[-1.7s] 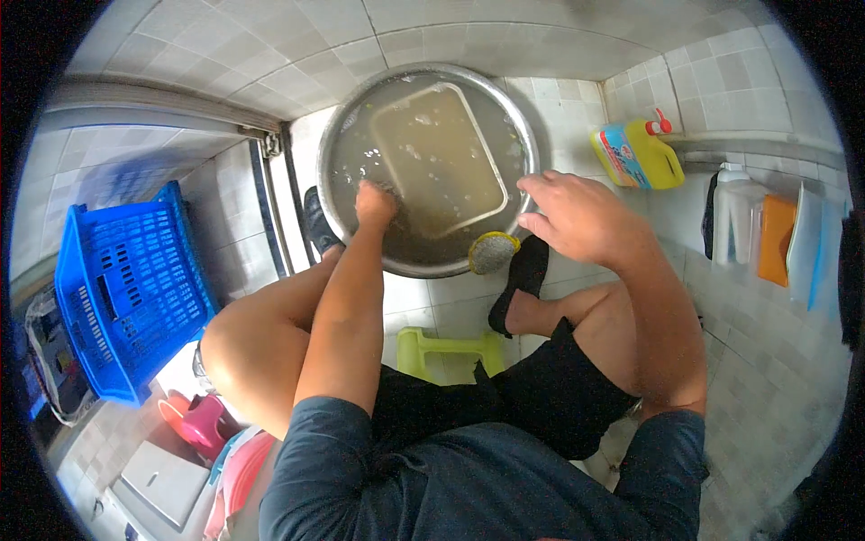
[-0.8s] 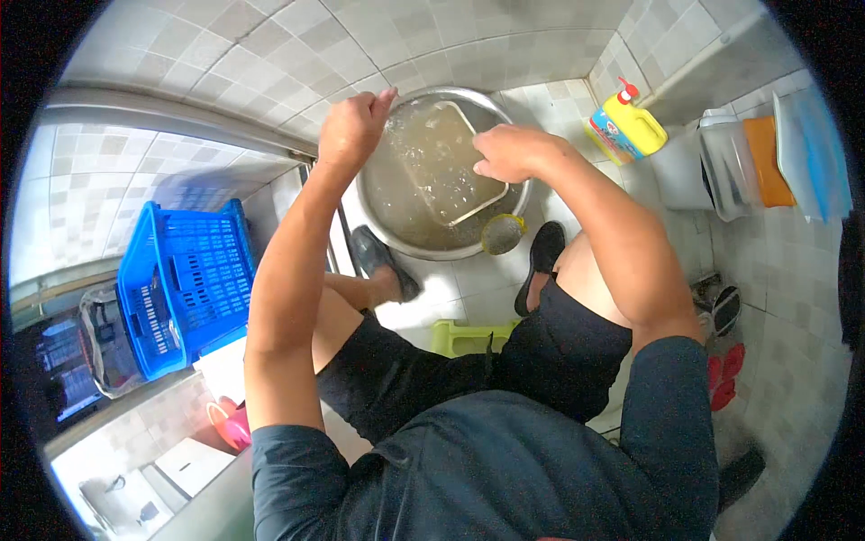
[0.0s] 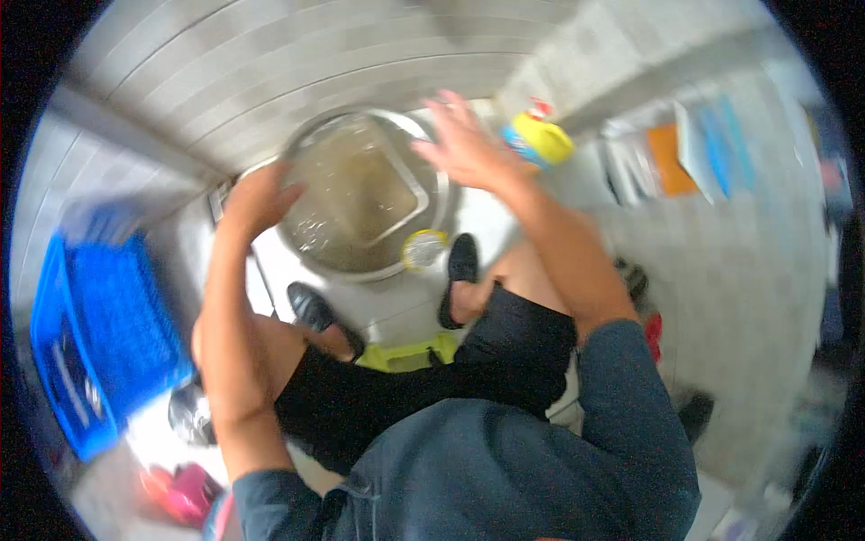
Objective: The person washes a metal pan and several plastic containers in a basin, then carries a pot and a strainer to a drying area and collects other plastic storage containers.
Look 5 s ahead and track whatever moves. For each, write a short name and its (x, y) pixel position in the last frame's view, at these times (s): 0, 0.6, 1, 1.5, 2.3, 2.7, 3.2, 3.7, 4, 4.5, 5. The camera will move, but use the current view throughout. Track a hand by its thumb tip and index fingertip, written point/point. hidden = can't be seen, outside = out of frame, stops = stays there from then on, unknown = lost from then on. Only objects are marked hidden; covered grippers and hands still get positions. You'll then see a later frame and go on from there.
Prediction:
left hand: (292, 191)/(281, 170) (278, 202)/(268, 182) (277, 160)/(276, 138) (281, 127)/(271, 133) (283, 164)/(263, 138) (287, 170)/(273, 146) (286, 173)/(271, 153) (295, 175)/(282, 155) (292, 175)/(279, 155) (276, 164)/(264, 155) (296, 158)/(284, 151)
right hand: (418, 147)/(430, 106) (384, 170)/(384, 149) (399, 184)/(394, 170) (408, 180)/(401, 168) (416, 177)/(414, 165) (417, 177)/(414, 164) (413, 172)/(407, 165) (420, 172)/(411, 164) (424, 173)/(412, 168) (409, 152)/(404, 145) (617, 309)/(628, 302)

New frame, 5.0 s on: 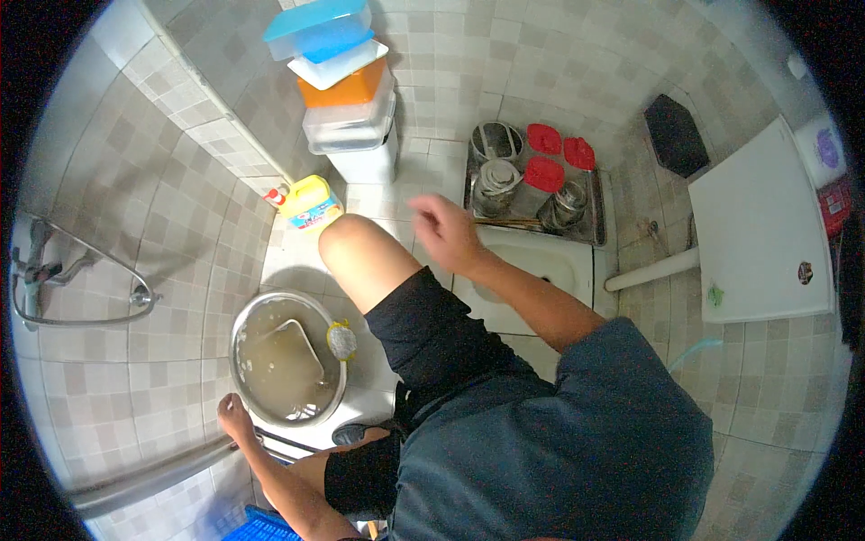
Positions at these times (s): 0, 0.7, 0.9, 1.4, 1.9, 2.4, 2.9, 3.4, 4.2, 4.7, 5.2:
red plastic lid: (543, 174) (543, 174) (543, 174) (543, 174) (540, 169) (537, 171) (538, 165) (488, 156) (489, 168) (497, 171) (497, 171)
left hand: (233, 392)/(229, 394) (242, 372)/(239, 374) (240, 377)/(236, 376) (242, 378)/(239, 377) (257, 393)/(254, 397) (261, 398)/(257, 400) (261, 398)/(257, 401) (266, 401)/(262, 405) (274, 401)/(270, 404) stops
right hand: (420, 222)/(419, 207) (475, 284)/(480, 274) (478, 294)/(484, 285) (534, 251)/(547, 234) (549, 191)/(555, 161) (544, 177)/(546, 159) (542, 181)/(551, 150) (486, 170)/(505, 147) (487, 180)/(507, 160) (545, 173)/(551, 155) (548, 193)/(549, 162)

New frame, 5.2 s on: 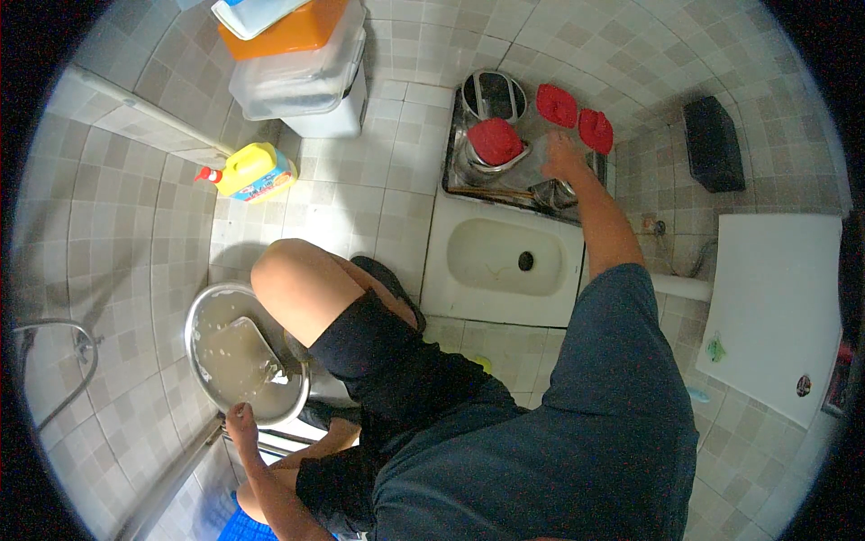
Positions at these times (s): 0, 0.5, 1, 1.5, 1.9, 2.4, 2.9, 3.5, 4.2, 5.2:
tall clear plastic container: (538, 162) (543, 167) (545, 185) (549, 202) (494, 191) (230, 205) (166, 316) (158, 391) (188, 414) (192, 416)
left hand: (246, 405)/(242, 405) (246, 397)/(243, 396) (246, 386)/(243, 385) (243, 384)/(239, 380) (236, 385)/(229, 380) (231, 402)/(224, 398) (225, 401)/(218, 397) (201, 411)/(188, 370) (212, 427)/(177, 391) (223, 415)/(177, 402)
right hand: (546, 169)/(552, 132) (553, 174)/(560, 139) (563, 188)/(575, 145) (564, 201)/(577, 162) (540, 175)/(557, 127) (294, 107)/(310, 49) (146, 217)/(161, 175) (169, 315)/(180, 319) (164, 391)/(145, 322) (182, 389)/(166, 353)

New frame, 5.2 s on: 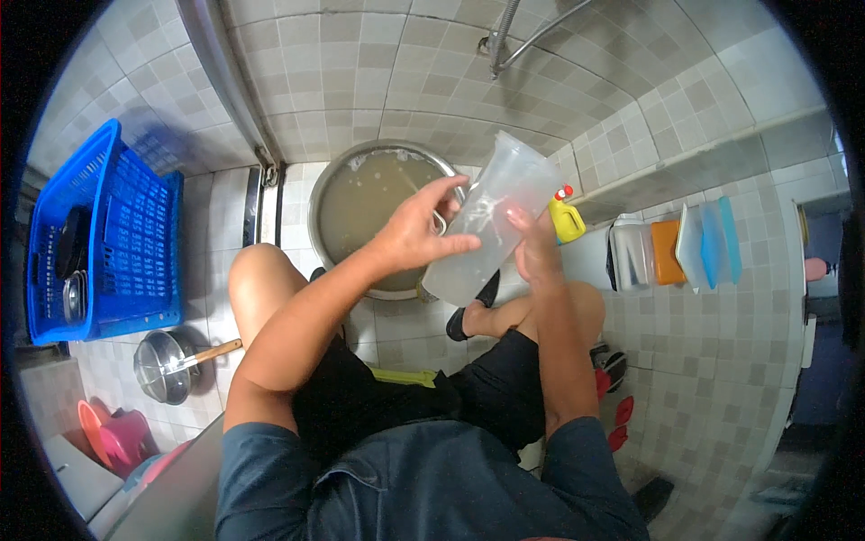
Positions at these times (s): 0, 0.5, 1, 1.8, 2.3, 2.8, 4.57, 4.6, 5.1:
tall clear plastic container: (492, 220) (484, 222) (455, 187) (457, 187) (487, 206) (499, 192) (488, 137) (487, 137) (462, 139)
left hand: (471, 250)/(456, 175) (469, 237)/(478, 188) (455, 232)/(453, 159) (466, 188)/(450, 156) (470, 222)/(463, 144) (476, 214)/(466, 139) (490, 156)/(470, 121) (490, 154)/(468, 120) (466, 144)/(464, 120)
right hand: (508, 209)/(514, 182) (543, 191)/(495, 175) (505, 170)/(481, 155) (508, 149)/(479, 151) (553, 175)/(501, 145) (558, 166)/(520, 142) (508, 51)/(513, 51) (505, 52)/(511, 54) (497, 132)/(511, 118)

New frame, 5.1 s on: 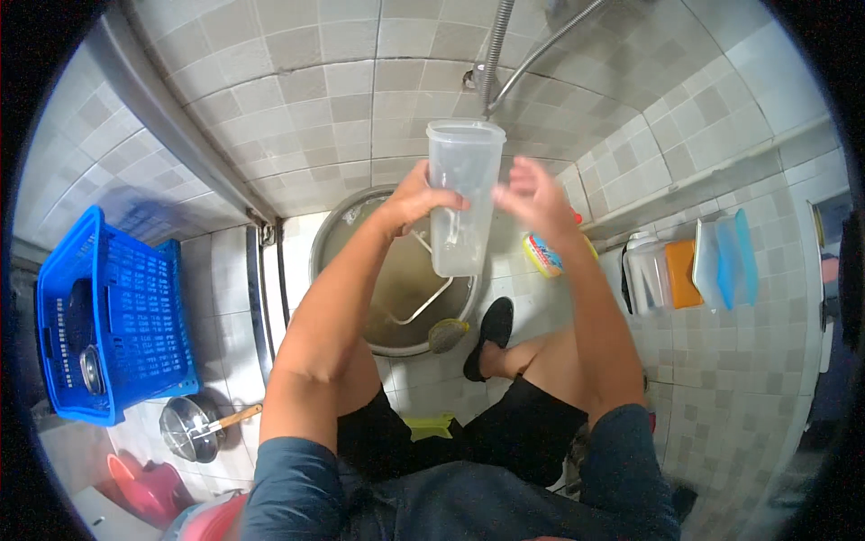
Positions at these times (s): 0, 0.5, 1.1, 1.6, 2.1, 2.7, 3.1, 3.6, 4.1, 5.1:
tall clear plastic container: (464, 196) (505, 240) (500, 260) (499, 241) (474, 242) (481, 233) (470, 245) (511, 301) (461, 236) (469, 267)
left hand: (468, 205)/(464, 171) (423, 169)/(411, 170) (401, 162)/(399, 165) (391, 170)/(390, 175) (368, 162)/(368, 162) (461, 303)/(456, 211) (436, 281)/(440, 204) (461, 307)/(501, 258) (420, 265)/(439, 199) (416, 289)/(446, 228)
right hand: (502, 187)/(515, 164) (491, 252)/(510, 220) (492, 271)/(518, 234) (484, 265)/(514, 228) (473, 278)/(511, 230) (486, 278)/(487, 223) (545, 267)/(521, 256) (433, 284)/(420, 276) (513, 285)/(493, 280) (503, 299)/(486, 290)

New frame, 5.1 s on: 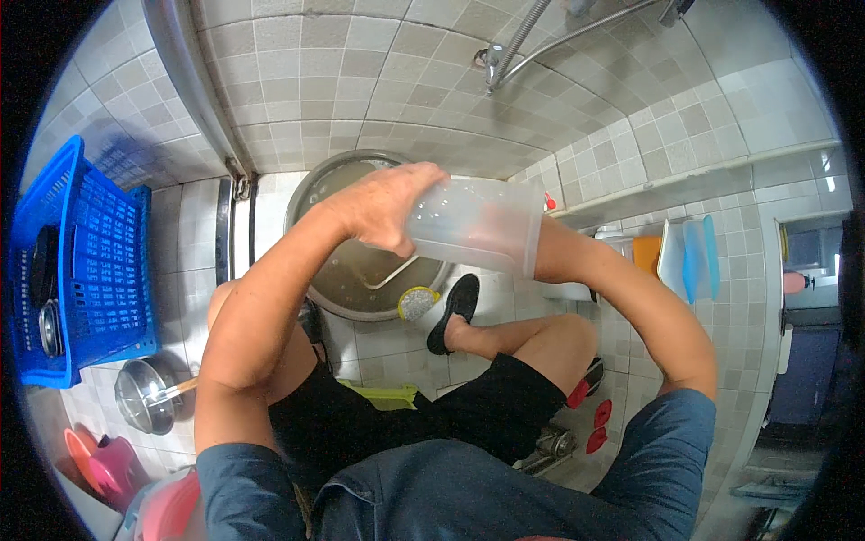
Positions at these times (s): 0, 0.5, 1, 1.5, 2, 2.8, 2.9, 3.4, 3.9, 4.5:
tall clear plastic container: (464, 223) (492, 239) (480, 246) (489, 256) (437, 206) (487, 261) (476, 255) (373, 175) (317, 189) (335, 132)
left hand: (409, 240)/(445, 184) (447, 248)/(483, 198) (431, 252)/(472, 206) (440, 266)/(480, 215) (392, 235)/(426, 177) (433, 266)/(485, 218) (426, 264)/(474, 213) (334, 204)/(361, 143) (302, 186)/(319, 164) (303, 121)/(341, 90)
right hand: (495, 256)/(479, 246) (471, 248)/(451, 231) (458, 262)/(439, 245) (463, 269)/(445, 257) (482, 244)/(464, 237) (427, 251)/(412, 244) (431, 255)/(418, 250) (527, 225)/(515, 215) (481, 197)/(480, 181) (475, 216)/(479, 193)

